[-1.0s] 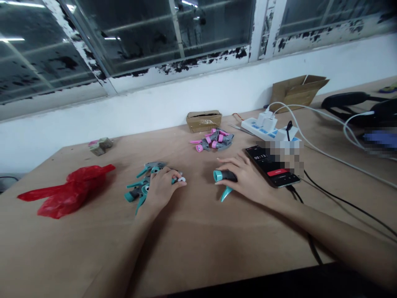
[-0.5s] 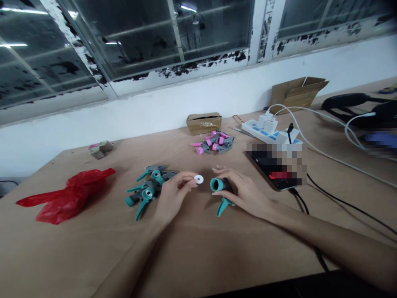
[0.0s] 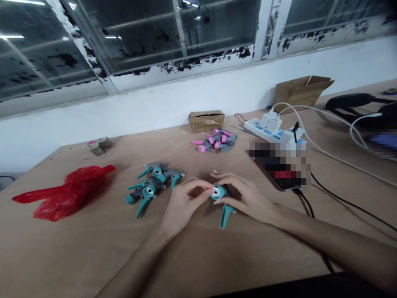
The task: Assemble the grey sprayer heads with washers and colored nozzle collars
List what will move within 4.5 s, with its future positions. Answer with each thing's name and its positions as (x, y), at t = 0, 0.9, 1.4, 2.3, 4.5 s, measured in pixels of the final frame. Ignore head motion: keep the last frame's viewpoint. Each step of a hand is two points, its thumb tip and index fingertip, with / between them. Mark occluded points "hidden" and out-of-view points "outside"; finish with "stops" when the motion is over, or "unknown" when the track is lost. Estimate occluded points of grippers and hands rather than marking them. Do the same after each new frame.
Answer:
teal and grey sprayer head: (226, 199) (228, 202) (227, 201) (237, 208) (160, 183)
pile of teal and grey sprayer heads: (151, 184) (151, 184) (151, 184) (151, 184) (155, 175)
left hand: (212, 191)/(214, 191) (215, 197)/(217, 196) (215, 197)/(215, 200) (214, 199)/(220, 201) (150, 164)/(148, 160)
right hand: (219, 203)/(216, 189) (220, 208)/(218, 191) (220, 209)/(217, 193) (229, 209)/(219, 201) (156, 201)/(164, 163)

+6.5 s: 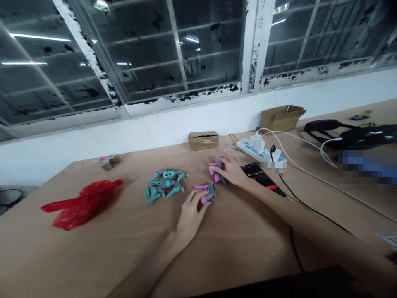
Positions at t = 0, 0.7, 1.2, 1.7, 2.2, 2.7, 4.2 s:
pink and grey sprayer head: (208, 194) (216, 205) (225, 207) (224, 213) (224, 213) (225, 209) (225, 215)
left hand: (207, 203)/(210, 195) (211, 210)/(206, 208) (211, 214)/(218, 208) (211, 217)/(218, 215) (211, 219)/(218, 217) (214, 215)/(219, 213) (211, 218)/(217, 216)
right hand: (213, 168)/(214, 159) (213, 211)/(208, 205) (217, 214)/(216, 212) (221, 222)/(219, 219) (220, 224)/(224, 222) (220, 221)/(226, 217) (225, 226)/(227, 221)

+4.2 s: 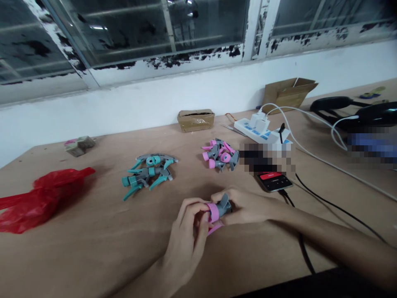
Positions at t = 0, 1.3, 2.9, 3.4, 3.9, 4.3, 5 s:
pink and grey sprayer head: (220, 210) (219, 209) (222, 196) (222, 196) (222, 196) (222, 196) (215, 201)
white washer: hidden hidden (194, 192) (197, 197) (195, 191) (204, 198) (205, 202)
pile of pink and grey sprayer heads: (220, 155) (220, 155) (213, 155) (194, 159) (189, 157) (193, 157) (193, 157)
left hand: (202, 216)/(210, 213) (206, 209)/(207, 214) (193, 193)/(196, 191) (196, 198)/(199, 197) (191, 193)/(194, 191) (199, 198)/(202, 197) (200, 204)/(200, 206)
right hand: (220, 224)/(223, 219) (219, 220)/(221, 219) (208, 160)/(211, 141) (184, 166)/(186, 152) (192, 167)/(193, 157) (216, 213)/(208, 190) (208, 217)/(201, 201)

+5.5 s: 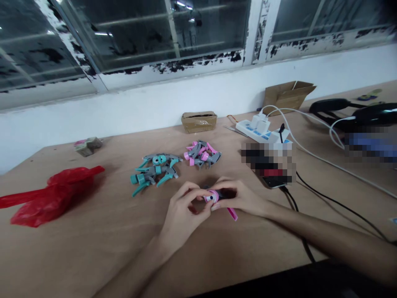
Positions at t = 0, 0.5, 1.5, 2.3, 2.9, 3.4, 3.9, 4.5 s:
pink and grey sprayer head: (221, 196) (221, 196) (231, 157) stops
pink and grey sprayer head: hidden hidden hidden (206, 190) (214, 190) (214, 191) (214, 192) (217, 188)
left hand: (209, 203)/(214, 198) (209, 200)/(210, 201) (199, 190)/(208, 195) (201, 194)/(197, 189) (206, 198)/(212, 192) (205, 196)/(212, 196) (210, 197)/(210, 197) (207, 196)/(207, 199)
right hand: (215, 211)/(208, 196) (212, 210)/(207, 193) (222, 159)/(227, 154) (209, 196)/(205, 186) (216, 200)/(212, 192) (215, 201)/(212, 192) (215, 201)/(212, 193) (219, 197)/(215, 189)

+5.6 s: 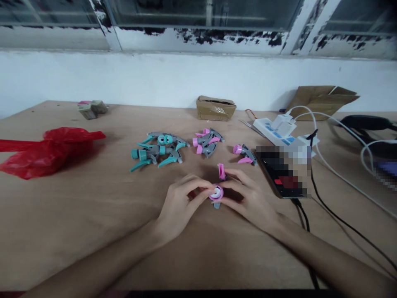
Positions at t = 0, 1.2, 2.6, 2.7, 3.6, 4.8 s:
pink and grey sprayer head: (218, 190) (218, 188) (220, 182) (225, 177) (239, 149) hidden
white washer: (216, 194) (215, 192) (218, 186) (223, 180) hidden hidden
left hand: (212, 191)/(215, 192) (213, 195)/(213, 196) (211, 190)/(221, 187) (209, 189)/(218, 183) (203, 181)/(206, 183) (195, 173)/(192, 167)
right hand: (219, 198)/(216, 189) (219, 198)/(216, 188) (220, 192)/(218, 183) (225, 187)/(224, 177) (231, 159)/(232, 141) (210, 159)/(207, 146)

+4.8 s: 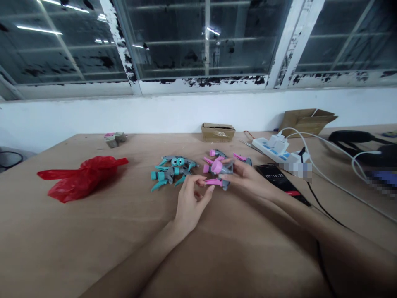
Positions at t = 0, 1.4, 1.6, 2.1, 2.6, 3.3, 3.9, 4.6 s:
pink and grey sprayer head: (220, 172) (235, 206) (235, 208) (238, 211) (238, 210) (238, 208) (238, 210) (238, 212)
left hand: (210, 188)/(207, 182) (223, 201)/(230, 200) (222, 200)/(229, 201) (223, 201)/(229, 205) (225, 204)/(230, 205) (225, 204)/(232, 201) (223, 201)/(229, 206) (228, 204)/(229, 210)
right hand: (221, 175)/(218, 165) (227, 183)/(226, 201) (225, 185)/(225, 204) (225, 187)/(229, 204) (226, 186)/(230, 203) (228, 185)/(229, 201) (228, 186)/(230, 202) (228, 190)/(231, 206)

